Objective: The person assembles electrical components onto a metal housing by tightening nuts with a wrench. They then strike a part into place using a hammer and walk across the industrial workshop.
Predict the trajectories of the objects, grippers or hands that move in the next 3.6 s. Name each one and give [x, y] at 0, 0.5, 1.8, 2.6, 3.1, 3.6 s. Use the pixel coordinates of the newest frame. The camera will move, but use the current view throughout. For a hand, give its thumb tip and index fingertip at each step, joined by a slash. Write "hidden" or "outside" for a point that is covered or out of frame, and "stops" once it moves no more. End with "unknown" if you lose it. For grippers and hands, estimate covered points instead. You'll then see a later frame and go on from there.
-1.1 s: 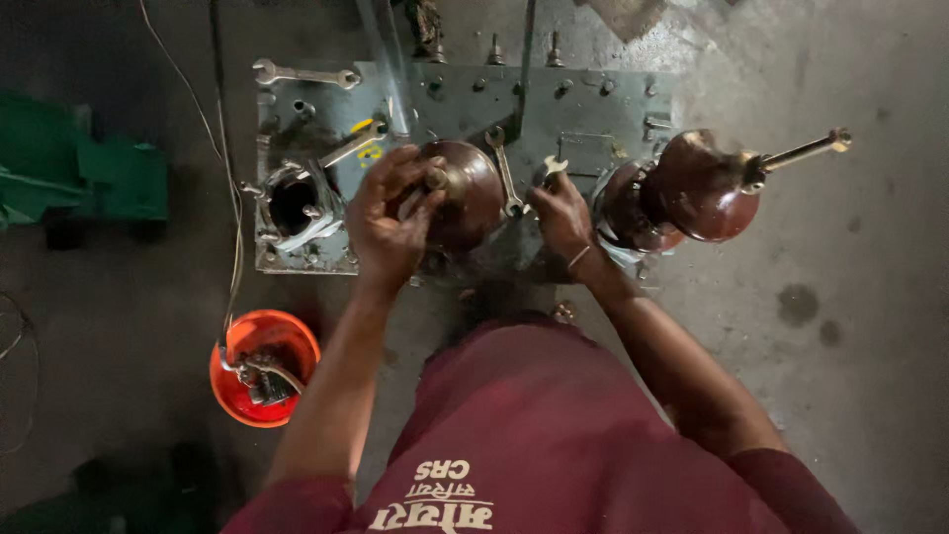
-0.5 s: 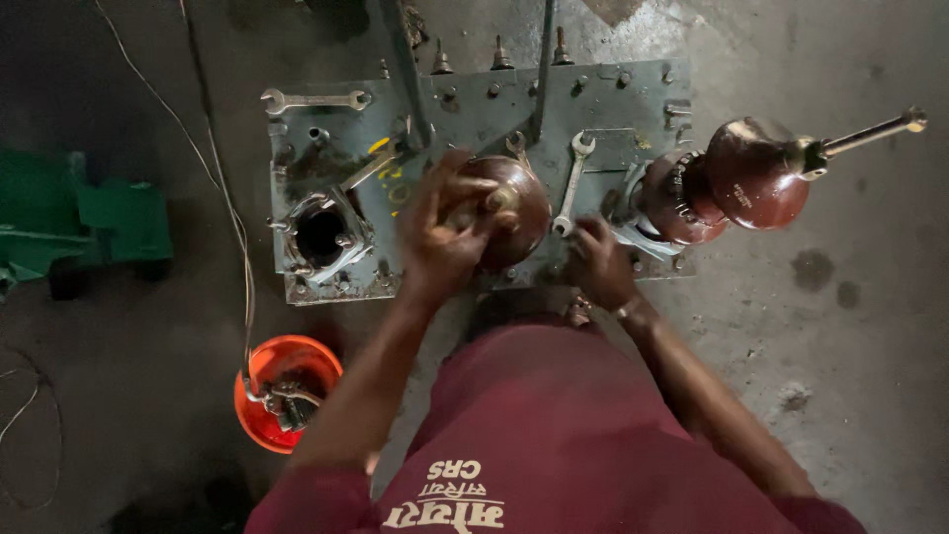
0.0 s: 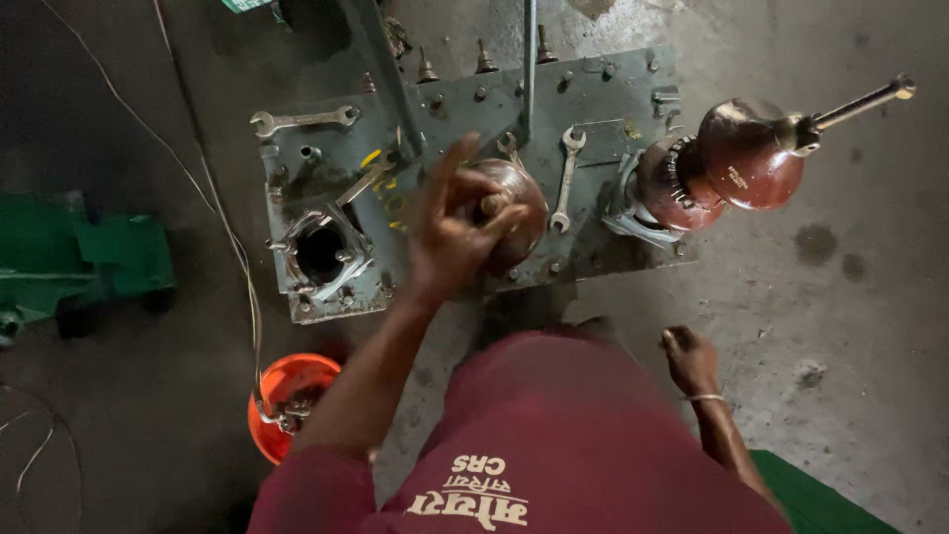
small brass nut: [491, 206] [480, 204] [486, 214] [508, 208] [509, 218] hidden
left hand: [525, 211]/[474, 128] [518, 196]/[460, 130] [491, 213]/[437, 174] [563, 195]/[525, 128] [513, 203]/[504, 197] [499, 194]/[496, 194]
right hand: [665, 332]/[666, 332] [685, 385]/[693, 384] [706, 435]/[706, 438] [702, 440]/[700, 442] [708, 462]/[703, 462] unknown

